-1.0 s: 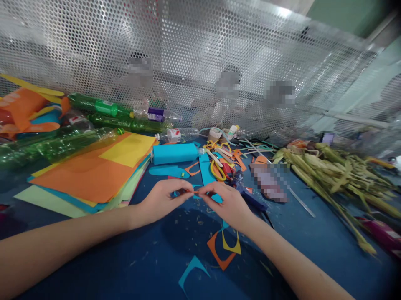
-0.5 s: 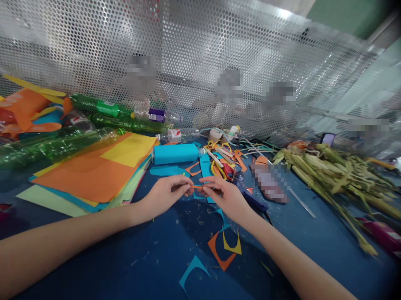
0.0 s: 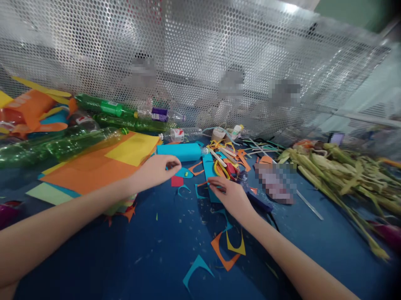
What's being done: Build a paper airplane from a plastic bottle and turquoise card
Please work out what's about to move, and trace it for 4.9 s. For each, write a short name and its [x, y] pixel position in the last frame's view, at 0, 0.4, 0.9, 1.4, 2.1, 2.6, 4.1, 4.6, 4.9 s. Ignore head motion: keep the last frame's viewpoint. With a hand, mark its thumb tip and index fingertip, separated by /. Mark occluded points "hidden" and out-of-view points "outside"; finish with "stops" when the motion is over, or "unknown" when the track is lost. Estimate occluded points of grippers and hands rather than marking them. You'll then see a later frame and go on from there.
small red paper piece: [177, 182] [177, 182] [180, 180] [175, 176] [181, 179] [192, 196] [198, 198] stops
left hand: [181, 167]/[182, 168] [177, 172]/[178, 171] [182, 177]/[182, 174] [182, 176]/[180, 176] [183, 173]/[184, 177] [194, 187]/[193, 189] [194, 204]/[197, 207] [195, 205]/[194, 206] [194, 204]/[192, 207]
right hand: [213, 186]/[207, 181] [206, 193]/[198, 189] [205, 196]/[198, 185] [207, 192]/[201, 190] [214, 185]/[208, 184] [201, 196]/[200, 193] [204, 204]/[201, 206] [202, 207]/[201, 207] [201, 206]/[202, 209]

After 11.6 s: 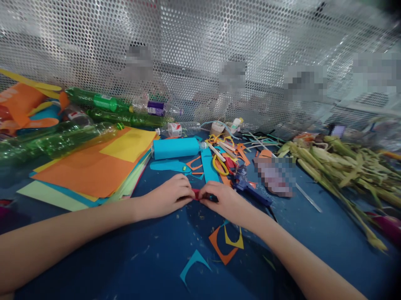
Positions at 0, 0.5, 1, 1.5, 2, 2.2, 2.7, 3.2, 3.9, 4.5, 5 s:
left hand: [194, 200]/[196, 201] [193, 199]/[195, 202] [192, 199]/[194, 200] [193, 196]/[196, 200] [193, 196]/[197, 199] [193, 196]/[195, 200] [192, 196]/[195, 197] [193, 196]/[196, 197] [193, 194]/[193, 195] stops

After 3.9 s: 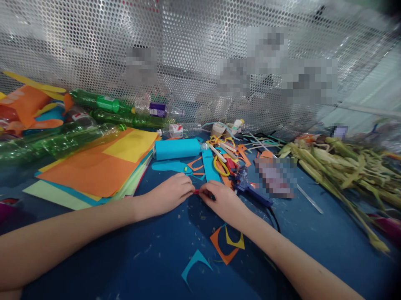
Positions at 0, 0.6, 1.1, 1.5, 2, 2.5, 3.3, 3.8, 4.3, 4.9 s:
small red paper piece: [197, 193] [197, 192] [196, 192] [196, 193] [196, 193] [196, 193] [200, 201] [198, 195] [198, 185] [197, 186]
left hand: [194, 194]/[194, 196] [195, 194]/[195, 194] [195, 193]/[193, 195] [195, 194]/[194, 195] [194, 195]/[194, 195] [192, 195]/[193, 195] [188, 208]/[196, 204] [190, 199]/[196, 198] [198, 184]/[199, 186] [196, 185]/[195, 179]

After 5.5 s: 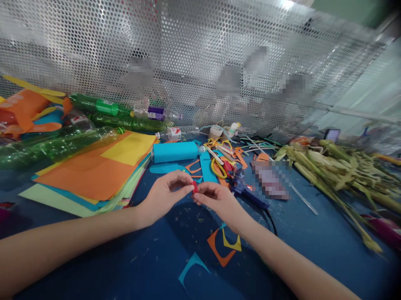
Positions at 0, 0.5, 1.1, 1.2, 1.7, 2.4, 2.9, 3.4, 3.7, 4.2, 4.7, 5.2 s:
small red paper piece: [195, 189] [193, 187] [194, 187] [194, 187] [193, 192] [189, 185] [187, 183] [184, 178] stops
dark blue hot glue gun: [242, 188] [242, 188] [242, 188] [242, 188] [242, 188] [242, 187] [242, 186] [224, 173] [216, 182] stops
left hand: [192, 186]/[192, 184] [191, 184]/[190, 182] [194, 186]/[193, 184] [194, 186]/[193, 184] [195, 188]/[192, 187] [192, 184]/[192, 184] [190, 181]/[189, 181] [186, 177]/[185, 176] stops
right hand: [194, 195]/[194, 194] [196, 191]/[190, 192] [194, 196]/[193, 195] [194, 196]/[193, 195] [193, 198]/[191, 197] [220, 187]/[217, 187] [248, 193]/[249, 189] [220, 176]/[211, 182] [208, 187]/[209, 198] [207, 187]/[211, 203] stops

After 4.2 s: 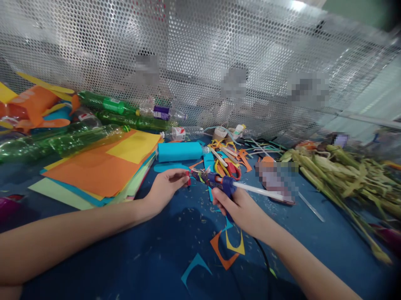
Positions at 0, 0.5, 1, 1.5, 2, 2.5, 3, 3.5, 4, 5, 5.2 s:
small red paper piece: [189, 179] [188, 179] [189, 179] [188, 177] [186, 176] [186, 175] [187, 176] [194, 182] [198, 190] [200, 193] [200, 194]
dark blue hot glue gun: [221, 185] [220, 184] [220, 185] [219, 187] [219, 188] [239, 183] [242, 185] [243, 186] stops
left hand: [190, 177]/[190, 175] [190, 178]/[190, 175] [190, 178]/[191, 175] [188, 175]/[189, 172] [187, 174]/[187, 171] [187, 174]/[187, 171] [187, 175]/[187, 172] [194, 181]/[194, 179] [198, 190]/[197, 187] [197, 194]/[199, 194] [197, 193]/[199, 193]
right hand: [213, 189]/[216, 204] [213, 188]/[216, 204] [212, 189]/[215, 203] [212, 191]/[214, 203] [211, 194]/[218, 207] [235, 195]/[233, 182] [248, 196]/[244, 183] [218, 185]/[221, 184] [201, 198]/[200, 197] [205, 196]/[201, 195] [205, 196]/[202, 196]

